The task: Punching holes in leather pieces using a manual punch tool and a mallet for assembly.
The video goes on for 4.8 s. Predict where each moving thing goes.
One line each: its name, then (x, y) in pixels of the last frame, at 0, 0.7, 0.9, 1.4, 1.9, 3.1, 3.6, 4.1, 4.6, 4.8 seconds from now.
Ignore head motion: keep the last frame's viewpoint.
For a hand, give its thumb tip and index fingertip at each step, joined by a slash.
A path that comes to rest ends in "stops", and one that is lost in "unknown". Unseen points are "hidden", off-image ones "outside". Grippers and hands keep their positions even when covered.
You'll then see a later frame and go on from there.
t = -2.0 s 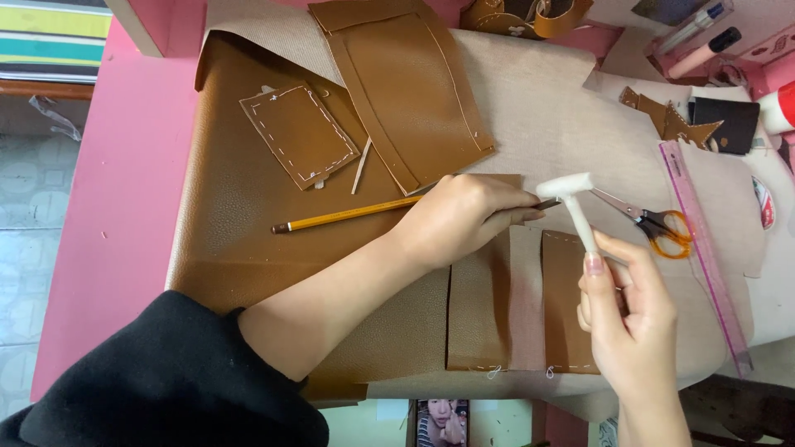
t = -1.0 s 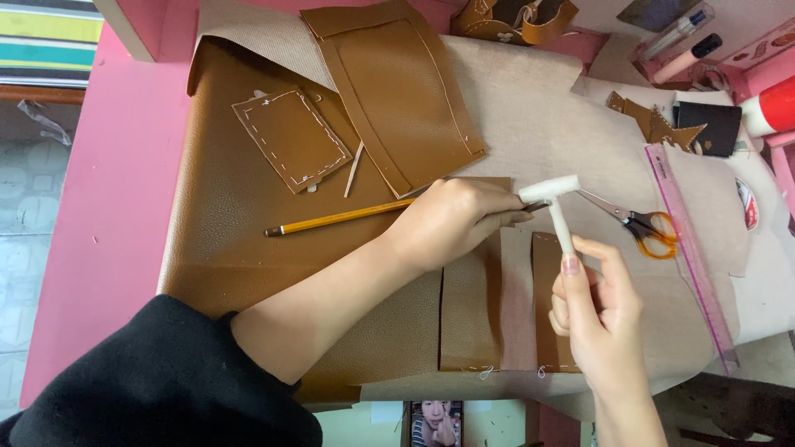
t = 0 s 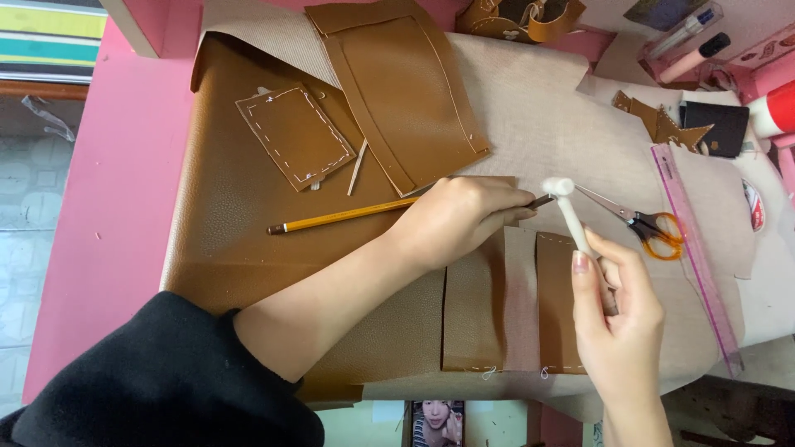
small white mallet: (575, 226) (562, 229) (574, 227) (573, 225) (566, 228) (605, 222) (594, 226) (585, 228) (650, 242) (612, 246)
slim metal punch tool: (525, 207) (526, 211) (525, 210) (524, 208) (525, 209) (520, 211) (523, 237) (519, 221) stops
left hand: (521, 215)/(525, 214) (517, 219)/(524, 215) (516, 217)/(526, 216) (516, 217)/(521, 216) (520, 218)/(527, 215) (523, 220)/(528, 208) (525, 241)/(538, 231) (524, 228)/(529, 224) stops
right hand: (580, 265)/(583, 239) (569, 267)/(571, 239) (582, 269)/(585, 240) (587, 269)/(581, 242) (580, 267)/(575, 242) (605, 240)/(595, 226) (600, 244)/(588, 235) (594, 253)/(578, 237) (664, 283)/(650, 248) (636, 289)/(611, 253)

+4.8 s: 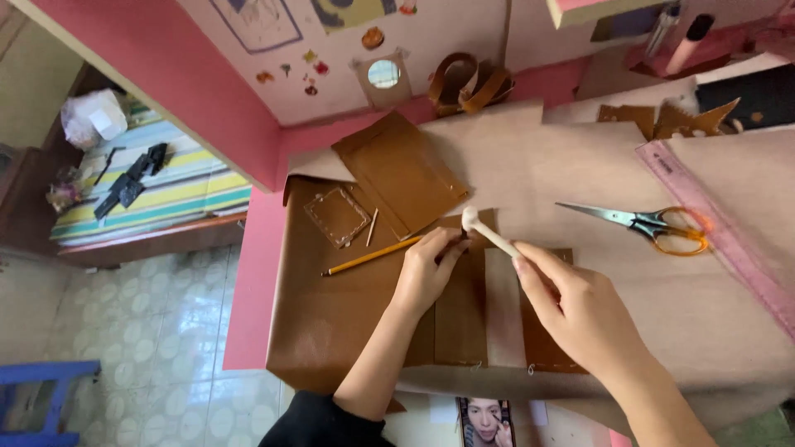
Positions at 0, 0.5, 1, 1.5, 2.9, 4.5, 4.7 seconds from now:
small white mallet: (503, 245) (546, 261) (554, 243) (539, 240) (530, 235) stops
right hand: (522, 274)/(512, 250) (550, 291)/(556, 268) (564, 281)/(572, 258) (559, 279)/(560, 256) (551, 275)/(547, 262) (565, 269)/(562, 251) (559, 271)/(557, 253)

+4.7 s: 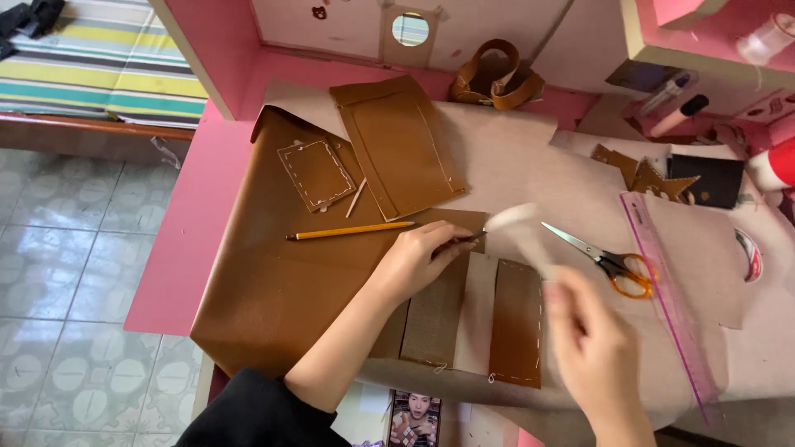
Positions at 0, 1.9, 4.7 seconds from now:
slim metal punch tool: (468, 240) (457, 227) (460, 222)
right hand: (562, 294)/(561, 275) outside unknown

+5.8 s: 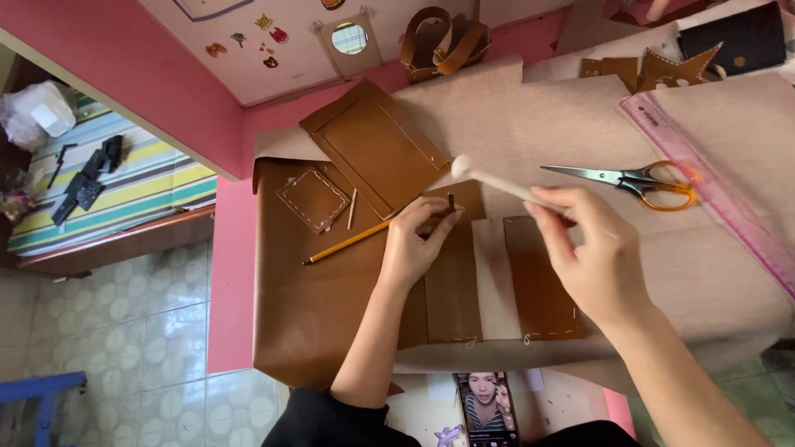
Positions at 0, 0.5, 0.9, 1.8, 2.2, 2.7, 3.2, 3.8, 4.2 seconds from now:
small white mallet: (509, 187) (507, 198) (502, 204) (496, 211) (504, 196) (496, 207) (492, 210) stops
right hand: (537, 213)/(541, 200) (529, 227)/(530, 219) (527, 227)/(533, 225) (522, 237)/(516, 226) (528, 230)/(523, 222) (521, 237)/(511, 222) (513, 244)/(506, 226) stops

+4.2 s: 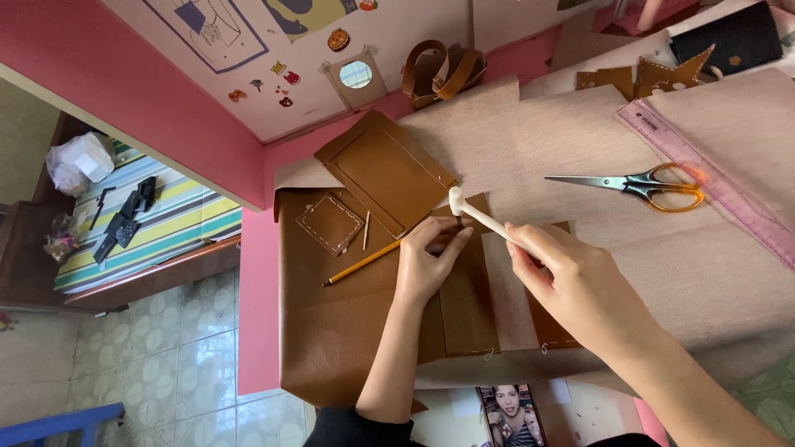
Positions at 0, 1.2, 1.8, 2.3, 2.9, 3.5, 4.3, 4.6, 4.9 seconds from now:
small white mallet: (493, 225) (572, 221) (553, 226) (545, 230) (542, 234) (542, 236) stops
slim metal punch tool: (458, 223) (426, 234) (410, 230) (412, 246) (409, 240) (400, 229) (406, 229) stops
left hand: (469, 233)/(469, 223) (432, 219)/(457, 218) (389, 217)/(436, 221) (385, 220)/(414, 246) (381, 219)/(407, 242) (391, 221)/(402, 231) (396, 215)/(418, 230) (398, 215)/(428, 229) (401, 215)/(433, 230)
right hand: (516, 253)/(506, 236) (580, 243)/(582, 228) (579, 246)/(573, 262) (569, 251)/(567, 262) (565, 256)/(564, 262) stops

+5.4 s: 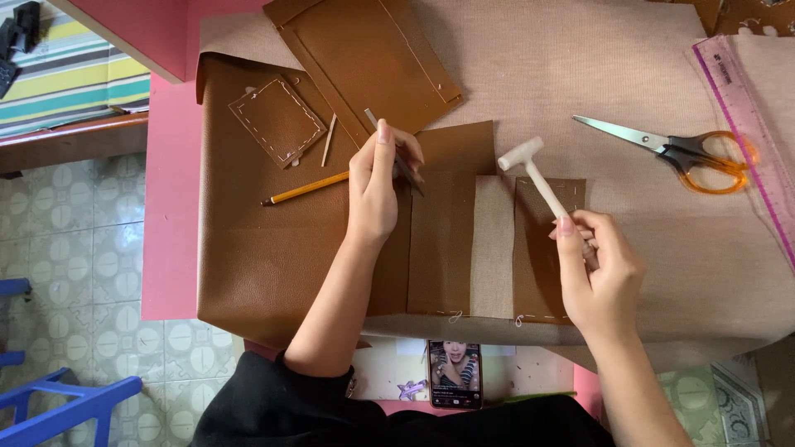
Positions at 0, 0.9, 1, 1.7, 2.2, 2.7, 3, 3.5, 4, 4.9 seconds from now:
slim metal punch tool: (395, 153) (395, 151) (395, 151) (395, 149) (400, 151) (404, 150) (418, 148) (427, 149) (406, 138) (417, 140)
left hand: (382, 127)/(421, 160) (380, 128)/(421, 163) (380, 128)/(422, 163) (382, 129)/(423, 162) (389, 129)/(423, 163) (398, 128)/(424, 160) (423, 136)/(436, 148) (448, 151)/(444, 144) (421, 135)/(423, 133) (433, 142)/(424, 125)
right hand: (569, 220)/(565, 225) (566, 220)/(564, 225) (566, 220)/(565, 225) (562, 220)/(565, 222) (561, 223)/(568, 223) (549, 218)/(558, 215) (550, 218)/(559, 215) stops

